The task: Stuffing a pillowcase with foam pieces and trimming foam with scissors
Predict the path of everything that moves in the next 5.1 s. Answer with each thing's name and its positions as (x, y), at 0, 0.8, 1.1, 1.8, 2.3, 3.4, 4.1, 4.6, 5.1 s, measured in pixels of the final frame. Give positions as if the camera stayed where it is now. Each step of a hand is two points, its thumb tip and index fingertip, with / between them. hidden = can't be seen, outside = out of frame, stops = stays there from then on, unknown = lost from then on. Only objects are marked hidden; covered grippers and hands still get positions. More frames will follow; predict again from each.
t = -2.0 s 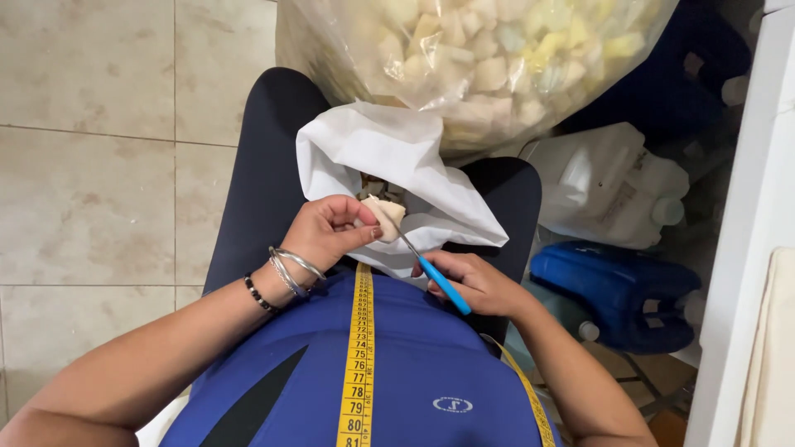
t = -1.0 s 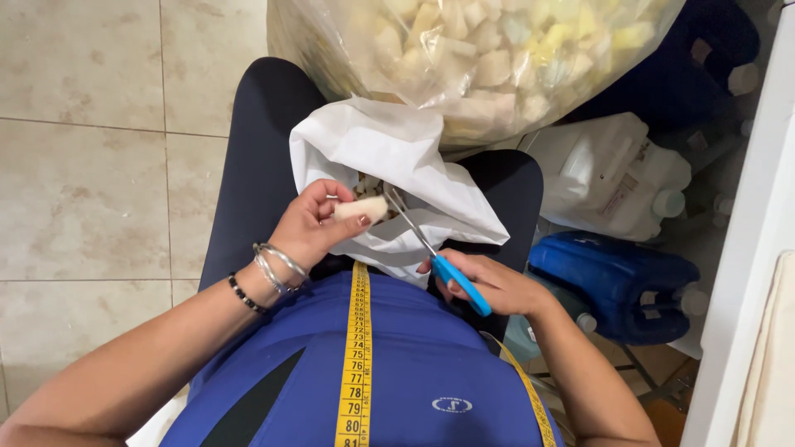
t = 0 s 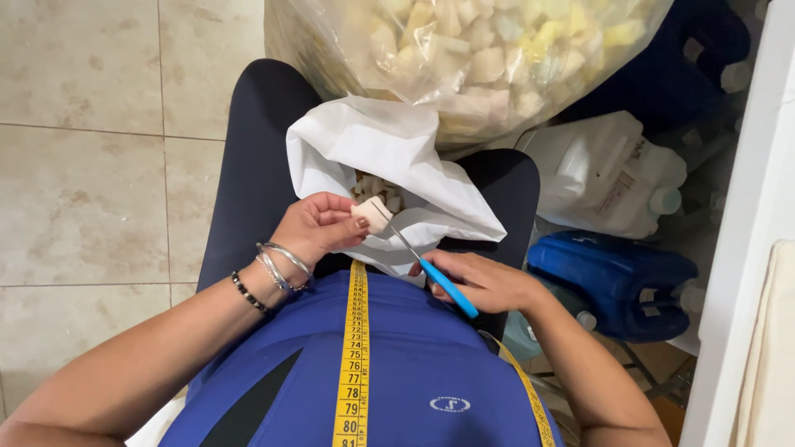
blue-handled scissors: (424, 263) (439, 256) (520, 246) (544, 196) (501, 203) (427, 252) (413, 253) (412, 258) (426, 264)
pale pink foam piece: hidden hidden outside outside outside (356, 222) (357, 225) (363, 223) (354, 219)
left hand: (367, 223)/(356, 210) (359, 216)/(335, 202) (409, 178)/(378, 173) outside outside (354, 221)/(352, 208) (360, 228)/(355, 206) (371, 226)/(359, 212) (356, 226)/(340, 200)
right hand: (428, 289)/(417, 279) (450, 280)/(437, 280) (552, 283)/(478, 260) (564, 224)/(502, 205) (510, 242)/(468, 202) (431, 276)/(418, 272) (419, 276)/(408, 274) (417, 282)/(404, 270) (431, 288)/(419, 279)

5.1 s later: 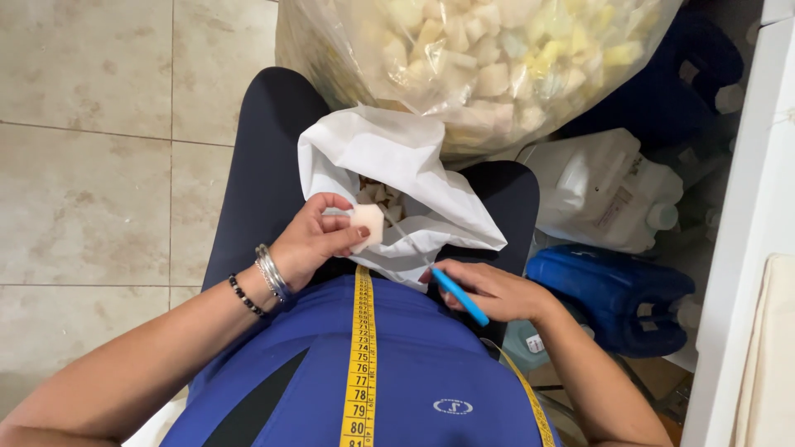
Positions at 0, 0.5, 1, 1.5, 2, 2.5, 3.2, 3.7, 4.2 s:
blue-handled scissors: (435, 272) (421, 267) (419, 265) (427, 274) (424, 275) (429, 262) (538, 225) (548, 211) (519, 205)
pale pink foam piece: (366, 226) (373, 230) (377, 236) (377, 221) (369, 234) (381, 237) hidden hidden hidden
cream foam piece: outside outside outside outside outside outside outside outside (419, 159)
left hand: (366, 233)/(351, 208) (372, 236)/(353, 212) (371, 246)/(371, 225) (370, 225)/(351, 206) (365, 239)/(342, 217) (375, 237)/(348, 214) outside outside (420, 165)/(426, 113)
right hand: (440, 295)/(427, 286) (427, 287)/(420, 284) (424, 284)/(416, 286) (433, 297)/(422, 289) (432, 295)/(426, 296) (439, 281)/(431, 288) (549, 257)/(497, 236) (554, 239)/(509, 217) (475, 239)/(483, 198)

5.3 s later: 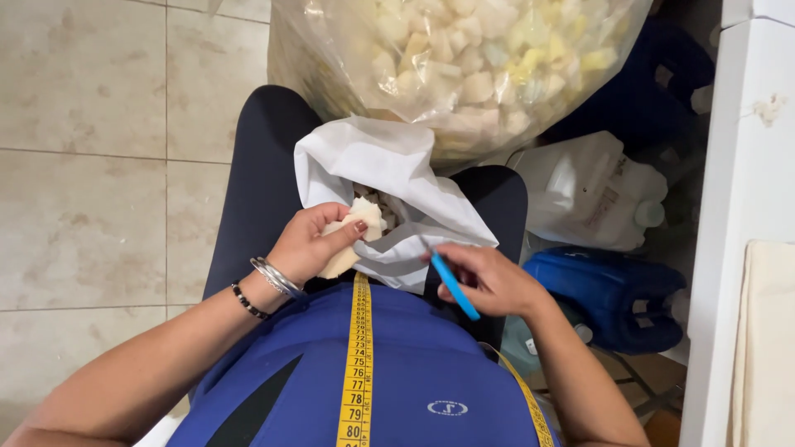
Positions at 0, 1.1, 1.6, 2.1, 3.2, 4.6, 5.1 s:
blue-handled scissors: (436, 258) (417, 274) (426, 261) (444, 265) (418, 266) stops
cream foam piece: (352, 233) (366, 254) (354, 238) (371, 217) (372, 243) stops
left hand: (364, 224)/(362, 228) (384, 249)/(378, 251) (375, 229)/(368, 230) (381, 228)/(378, 187) (382, 249)/(366, 216) (374, 240)/(350, 222) (376, 239)/(345, 218)
right hand: (433, 290)/(427, 260) (422, 294)/(410, 284) (433, 284)/(424, 283) (452, 291)/(437, 276) (425, 287)/(414, 278) (423, 290)/(411, 280) (419, 286)/(409, 283)

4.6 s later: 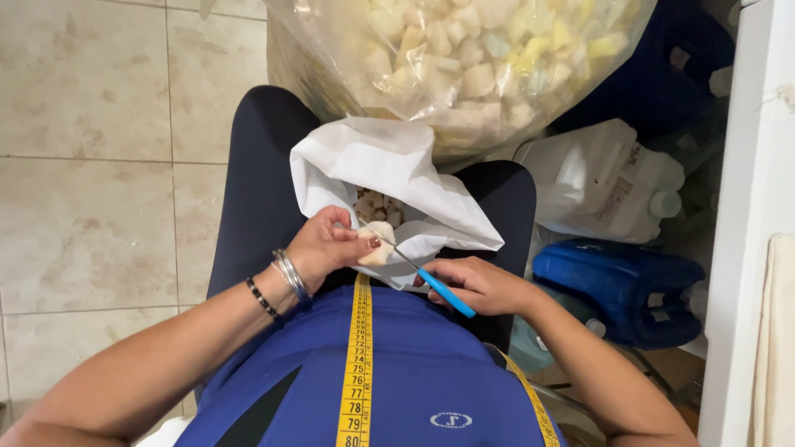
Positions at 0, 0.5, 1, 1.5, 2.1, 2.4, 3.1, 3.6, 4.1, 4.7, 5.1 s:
blue-handled scissors: (420, 272) (416, 270) (421, 271) (437, 272) (426, 268) (424, 268) (418, 272) (417, 268) (416, 272) (457, 249) (468, 252)
cream foam piece: (375, 243) (378, 248) (367, 241) (372, 223) (369, 228) (366, 228) (378, 236) (382, 238) (386, 248) (371, 217) hidden
left hand: (377, 244)/(352, 225) (379, 243)/(348, 221) (368, 236)/(340, 215) (357, 226)/(364, 198) (356, 228)/(357, 198) (365, 229)/(363, 211) (376, 245)/(346, 218) (383, 247)/(356, 220) (384, 254)/(362, 223) (378, 231)/(361, 201) (476, 230)/(463, 212)
right hand: (427, 294)/(415, 284) (423, 290)/(413, 287) (427, 290)/(421, 289) (444, 302)/(430, 280) (433, 289)/(424, 273) (430, 291)/(420, 272) (426, 302)/(413, 277) (423, 294)/(411, 276) (424, 294)/(410, 281) (464, 276)/(445, 267) (457, 269)/(460, 230)

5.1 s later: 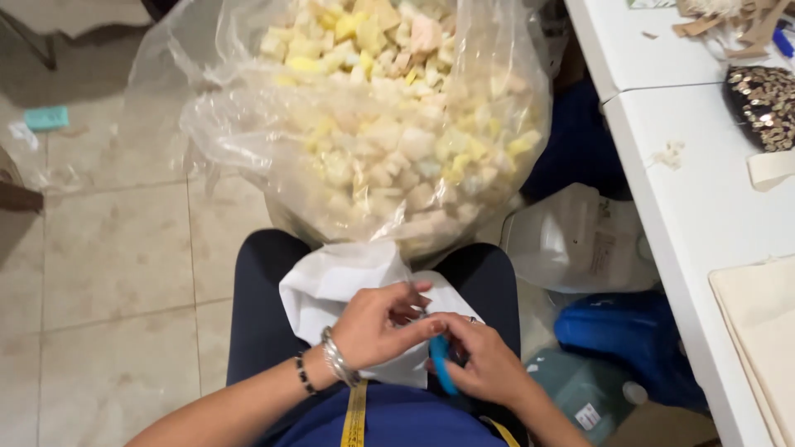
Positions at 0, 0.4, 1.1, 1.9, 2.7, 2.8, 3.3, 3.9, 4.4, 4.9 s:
blue-handled scissors: (436, 341) (447, 303) (497, 260) (433, 324) (403, 362) (406, 357) (393, 361) (409, 352) (394, 367) (401, 367)
pale yellow and white foam piece: hidden hidden hidden (371, 263) (364, 347) (358, 347) (361, 337) (349, 340) (366, 341) (359, 348)
left hand: (432, 321)/(424, 306) (457, 281)/(462, 276) (355, 45)/(363, 41) (352, 266)/(353, 250) (354, 352)/(334, 333) (348, 351)/(336, 326) (357, 349)/(349, 339) (347, 346)/(341, 334) (362, 350)/(353, 334) (360, 349)/(342, 335)
right hand: (433, 359)/(428, 321) (423, 340)/(441, 296) (487, 274)/(473, 264) (424, 373)/(426, 314) (405, 391)/(413, 373) (405, 388)/(414, 372) (386, 406)/(397, 359) (404, 390)/(415, 364) (388, 407)/(410, 372) (400, 396)/(412, 380)

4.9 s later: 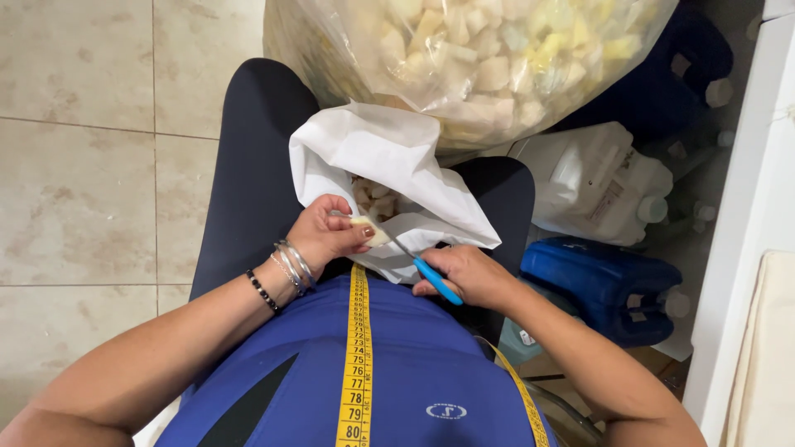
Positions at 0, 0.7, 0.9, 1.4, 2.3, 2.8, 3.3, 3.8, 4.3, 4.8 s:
blue-handled scissors: (417, 262) (412, 258) (420, 264) (530, 239) (526, 199) (519, 213) (426, 254) (427, 255) (412, 259) (462, 259)
bright yellow foam piece: hidden hidden hidden hidden hidden outside (381, 215) (357, 215) (370, 221) (367, 209)
left hand: (372, 232)/(351, 212) (376, 232)/(358, 218) (369, 234)/(349, 218) (479, 11)/(470, 14) outside outside (372, 237)/(367, 208) (350, 232)/(344, 212) (366, 238)/(341, 215) (355, 227)/(341, 209)
right hand: (413, 290)/(424, 276) (405, 291)/(419, 273) (415, 290)/(429, 279) (553, 271)/(488, 259) (549, 220)/(484, 221) (525, 249)/(482, 229) (422, 294)/(432, 268) (418, 290)/(429, 276) (408, 295)/(424, 276) (467, 289)/(464, 289)

